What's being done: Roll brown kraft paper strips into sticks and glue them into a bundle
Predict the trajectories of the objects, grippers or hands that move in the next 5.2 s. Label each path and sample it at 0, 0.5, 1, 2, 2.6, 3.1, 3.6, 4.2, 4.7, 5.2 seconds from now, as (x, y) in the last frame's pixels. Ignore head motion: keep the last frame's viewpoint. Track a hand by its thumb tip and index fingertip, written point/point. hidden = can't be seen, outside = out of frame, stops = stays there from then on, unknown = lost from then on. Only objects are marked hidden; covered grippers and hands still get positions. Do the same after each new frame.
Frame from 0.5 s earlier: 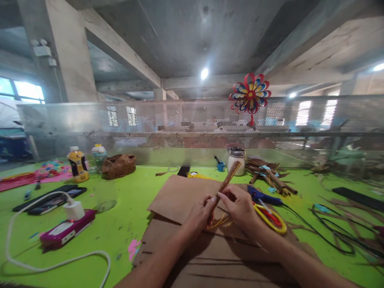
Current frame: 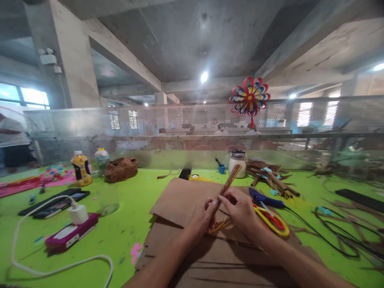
brown kraft paper stick bundle: (223, 194) (223, 193) (224, 193) (223, 195) (223, 195) (219, 194) (211, 186) stops
left hand: (217, 201)/(218, 209) (217, 202)/(218, 210) (218, 202)/(220, 211) (219, 202)/(221, 209) (219, 203)/(222, 210) (216, 204)/(219, 203) (213, 200)/(218, 201) (210, 197)/(214, 198) (212, 199)/(213, 199) (217, 203)/(210, 200)
right hand: (221, 197)/(224, 203) (222, 197)/(224, 202) (223, 197)/(225, 202) (224, 197)/(225, 202) (224, 197)/(226, 201) (230, 189)/(231, 195) (231, 190)/(231, 197) (228, 197)/(229, 204) (227, 198)/(227, 204) (226, 196)/(224, 199)

